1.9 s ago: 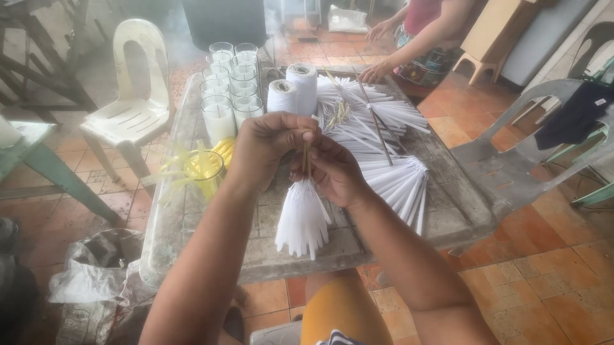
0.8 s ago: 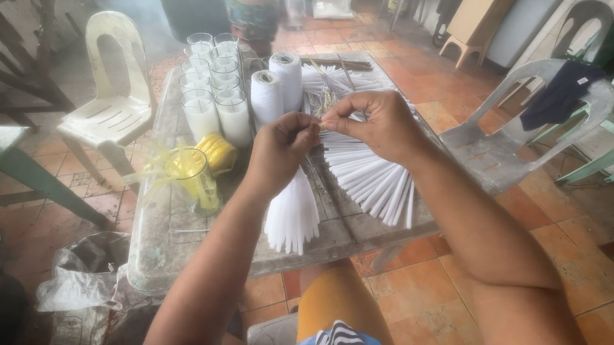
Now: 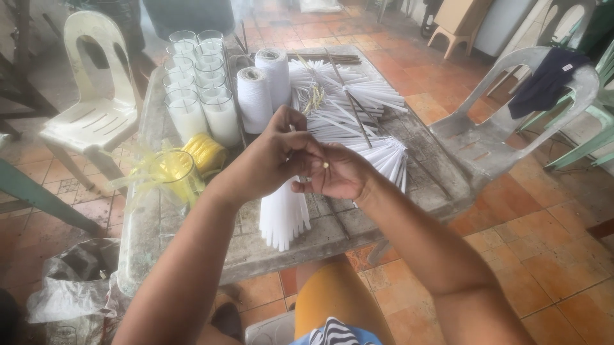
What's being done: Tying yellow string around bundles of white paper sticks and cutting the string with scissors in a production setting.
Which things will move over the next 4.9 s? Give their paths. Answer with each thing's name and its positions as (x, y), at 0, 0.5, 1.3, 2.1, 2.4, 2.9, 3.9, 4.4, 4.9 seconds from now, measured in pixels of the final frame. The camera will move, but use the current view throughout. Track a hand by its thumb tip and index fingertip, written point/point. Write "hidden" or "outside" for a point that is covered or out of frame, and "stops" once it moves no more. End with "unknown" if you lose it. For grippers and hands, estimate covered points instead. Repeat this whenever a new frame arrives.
bundle of white sticks: (285, 213) (286, 214) (283, 220) (294, 218) (296, 215) (249, 247) (151, 287) (261, 211) (299, 114)
yellow plastic string: (324, 165) (294, 145) (279, 154) (285, 158) (275, 155) (196, 175) (232, 115) (244, 95) (281, 160)
long dark wooden stick: (334, 213) hidden hidden hidden hidden (308, 170) (241, 122) (243, 134) (245, 147)
left hand: (313, 160)/(319, 157) (292, 143)/(289, 146) (277, 154)/(283, 159) (285, 157)/(284, 160) (269, 161)/(273, 164) (195, 184)/(193, 181) outside/(115, 324) (243, 68)/(240, 86) (305, 142)/(308, 143)
right hand: (307, 148)/(297, 147) (296, 151)/(299, 150) (280, 151)/(285, 150) (293, 150)/(291, 155) (285, 148)/(281, 146) (322, 208)/(324, 187) (250, 140)/(247, 122) (334, 168)/(335, 154) (368, 231)/(369, 218)

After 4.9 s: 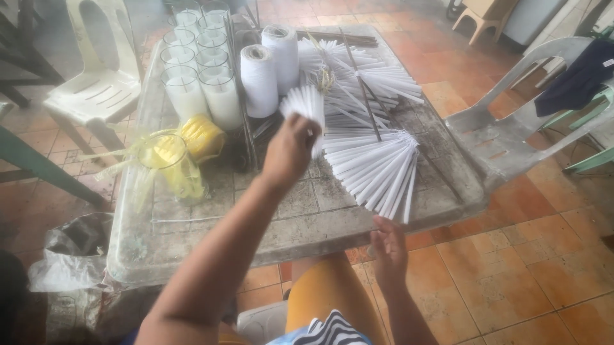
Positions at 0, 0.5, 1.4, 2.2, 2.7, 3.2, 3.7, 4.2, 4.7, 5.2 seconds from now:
bundle of white sticks: (305, 107) (305, 142) stops
yellow plastic string: (290, 159) (313, 195) stops
yellow plastic string: hidden hidden hidden hidden (213, 109) (272, 240) (245, 260) (215, 277) (219, 274) (177, 273)
long thin metal needle: (190, 219) (190, 219) (190, 219) (190, 219) (190, 219) (190, 219) (190, 219) (190, 219) (190, 219) (178, 222)
left hand: (312, 133)/(315, 135) (277, 216)/(281, 213) (128, 139)/(118, 134) (127, 118)/(140, 124) (146, 137)/(159, 138) (272, 246)/(272, 213) (253, 261)/(257, 260) (156, 319)/outside (220, 294)/(217, 268) (172, 275)/(173, 274)
right hand: (373, 233)/(375, 218) (309, 211)/(306, 193) (260, 267)/(257, 266) (172, 155)/(190, 137) (244, 66)/(250, 74) (267, 248)/(273, 252) (257, 258)/(255, 251) (272, 249)/(270, 249) (215, 285)/(215, 284) (193, 224)/(187, 221)

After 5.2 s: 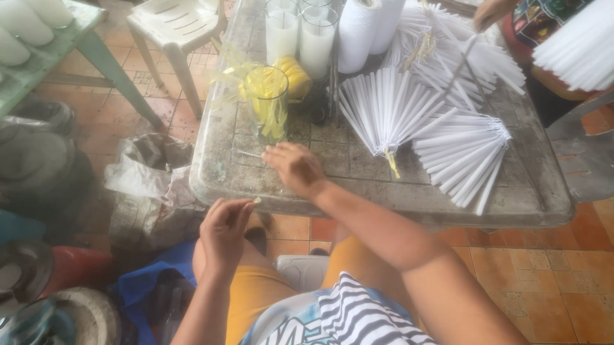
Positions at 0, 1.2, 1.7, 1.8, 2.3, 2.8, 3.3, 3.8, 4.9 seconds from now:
yellow plastic string: (253, 202) (339, 175) (323, 249) (318, 245) (325, 236) (334, 225) (343, 214) (348, 212) (339, 178)
long thin metal needle: (261, 156) (363, 191) (355, 200) (359, 201) (362, 168) (353, 171) (361, 176) (366, 183) (351, 180)
left hand: (250, 203)/(250, 202) (340, 174)/(339, 178) (346, 198)/(345, 201) (346, 200)/(344, 202) (334, 195)/(334, 195) (337, 156)/(336, 155) (352, 158)/(352, 158) (353, 161)/(351, 161) (338, 171)/(337, 166)
right hand: (271, 162)/(264, 158) (365, 196)/(359, 187) (352, 200)/(350, 198) (350, 201)/(351, 201) (354, 191)/(346, 183) (353, 187)/(345, 179) (360, 189)/(356, 180) (361, 190)/(359, 181) (352, 191)/(348, 186)

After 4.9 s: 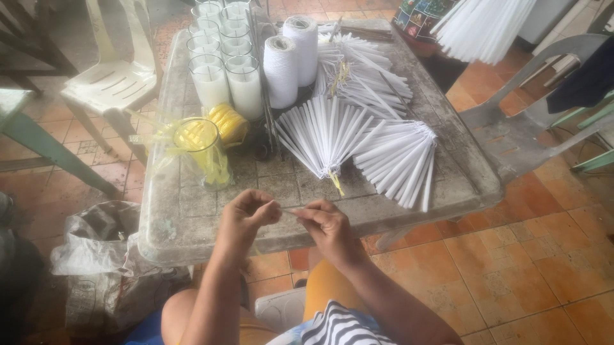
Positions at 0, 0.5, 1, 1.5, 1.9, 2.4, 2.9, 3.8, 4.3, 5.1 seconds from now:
bundle of white sticks: (398, 159) (398, 159) (398, 159) (416, 143) (491, 131) (299, 192) (299, 180) (274, 190) (293, 192) (294, 195)
yellow plastic string: (281, 210) (252, 185) (242, 198) (244, 200) (238, 230) (186, 229) (170, 228) (163, 249) (159, 262) (208, 237)
long thin metal needle: (291, 210) (282, 202) (299, 190) (288, 185) (233, 166) (45, 103) (46, 125) (169, 101) (221, 174) (245, 167)
long dark wooden stick: (453, 163) (453, 163) (444, 147) (497, 125) (572, 71) (263, 158) (261, 151) (328, 147) (358, 139) (359, 146)
left hand: (278, 204)/(277, 198) (273, 208)/(280, 197) (270, 208)/(274, 199) (266, 205)/(268, 194) (234, 183)/(236, 177) (120, 141)/(140, 130) (117, 155)/(140, 156) (215, 142)/(235, 141) (171, 195)/(168, 197) (195, 175)/(196, 180)
right hand: (297, 219)/(292, 215) (285, 206)/(280, 201) (445, 150)/(452, 140) (498, 136)/(497, 130) (591, 89)/(599, 68) (387, 156)/(383, 139) (361, 143)/(351, 136) (332, 151)/(334, 145) (371, 143)/(378, 139) (370, 142)/(374, 141)

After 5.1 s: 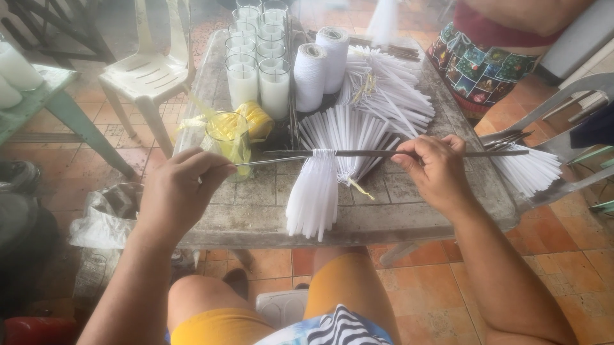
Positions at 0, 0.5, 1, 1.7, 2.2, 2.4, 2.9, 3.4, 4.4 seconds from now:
bundle of white sticks: (314, 195) (297, 202) (272, 199) (268, 206) (267, 208) (264, 209) (268, 209) (302, 199) (305, 194)
yellow plastic string: (230, 224) (251, 216) (244, 215) (235, 224) (235, 226) (234, 229) (241, 235) (260, 210) (299, 161)
long thin metal needle: (273, 161) (283, 160) (290, 136) (279, 147) (280, 153) (282, 154) (293, 155) (335, 148) (358, 172)
long dark wooden stick: (384, 153) (380, 154) (480, 132) (324, 133) (306, 118) (298, 104) (291, 111) hidden hidden
left hand: (228, 163)/(228, 168) (260, 167)/(260, 169) (257, 155)/(256, 161) (248, 166)/(248, 172) (246, 171)/(247, 176) (246, 173)/(247, 178) (254, 172)/(255, 176) (294, 134)/(286, 137) (406, 208)/(414, 211)
right hand: (394, 151)/(398, 152) (387, 155)/(389, 157) (461, 152)/(459, 140) (341, 172)/(339, 152) (310, 132)/(314, 118) (297, 118)/(302, 105) (302, 116)/(302, 105) (300, 164)/(287, 153) (303, 143)/(299, 129)

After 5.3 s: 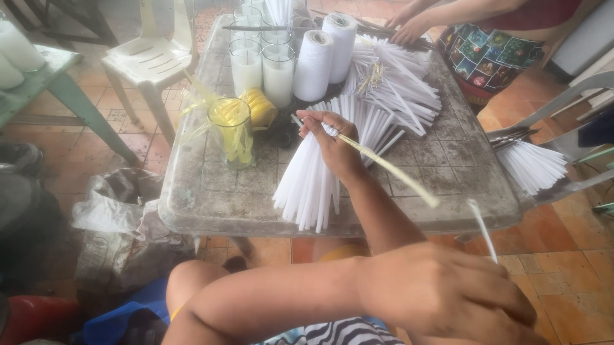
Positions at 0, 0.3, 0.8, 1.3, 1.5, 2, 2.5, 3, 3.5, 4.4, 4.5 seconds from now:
bundle of white sticks: (309, 182) (310, 186) (311, 183) (313, 185) (313, 185) (318, 177) (319, 179) (319, 182) (316, 187) stops
yellow plastic string: (384, 165) (342, 152) (360, 168) (367, 158) (369, 158) (356, 104) (331, 102) (329, 110) (325, 121) (369, 94) (373, 92)
long thin metal needle: (483, 230) (295, 141) hidden hidden hidden hidden hidden hidden hidden hidden hidden
left hand: outside/(532, 341) (287, 150)/(287, 148) (296, 132)/(295, 120) (310, 108)/(311, 105) (320, 119)/(317, 106) (331, 84)/(328, 87) (349, 79)/(344, 78) (355, 71)/(349, 65) (346, 78)/(339, 38) (369, 98)/(373, 98) (370, 94)/(371, 100)
right hand: (306, 120)/(298, 113) (314, 117)/(306, 103) (319, 116)/(322, 84) (317, 117)/(306, 119) (315, 118)/(305, 127) (357, 77)/(323, 84) (320, 91)/(306, 124) (332, 92)/(318, 91) (322, 102)/(316, 97) (372, 95)/(378, 91) (376, 93)/(378, 93)

